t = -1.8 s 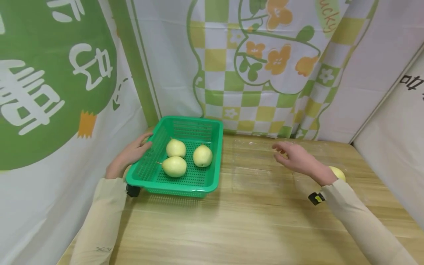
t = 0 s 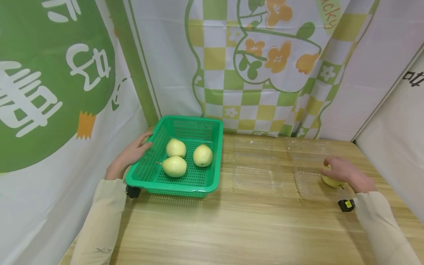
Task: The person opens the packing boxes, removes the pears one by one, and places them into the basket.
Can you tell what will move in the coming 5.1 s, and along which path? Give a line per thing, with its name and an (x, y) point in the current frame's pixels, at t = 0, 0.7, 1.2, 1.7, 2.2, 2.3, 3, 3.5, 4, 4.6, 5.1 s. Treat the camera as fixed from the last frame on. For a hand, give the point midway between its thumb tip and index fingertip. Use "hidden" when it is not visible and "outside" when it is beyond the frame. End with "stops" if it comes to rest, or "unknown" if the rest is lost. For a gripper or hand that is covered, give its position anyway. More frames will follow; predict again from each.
yellow pear: (333, 177) (331, 177) (329, 179) (330, 179) (328, 178) (327, 177) (303, 162) (283, 153) (259, 148) (230, 147) (209, 154)
right hand: (314, 167) (313, 169) (309, 171) (308, 171) (307, 171) (306, 170) (282, 156) (264, 148) (241, 145) (216, 145) (195, 151)

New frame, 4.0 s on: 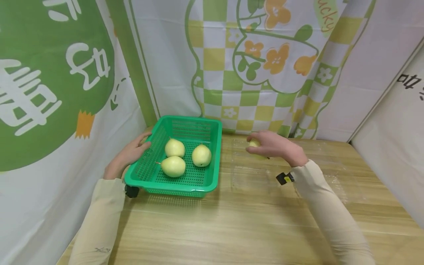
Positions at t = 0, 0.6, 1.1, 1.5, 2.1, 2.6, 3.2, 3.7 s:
yellow pear: (258, 148) (230, 147) (209, 153) (201, 156) (195, 161) (194, 167) (194, 170) hidden
right hand: (240, 145) (215, 145) (195, 151) (187, 155) (180, 159) (178, 165) (178, 169) unknown

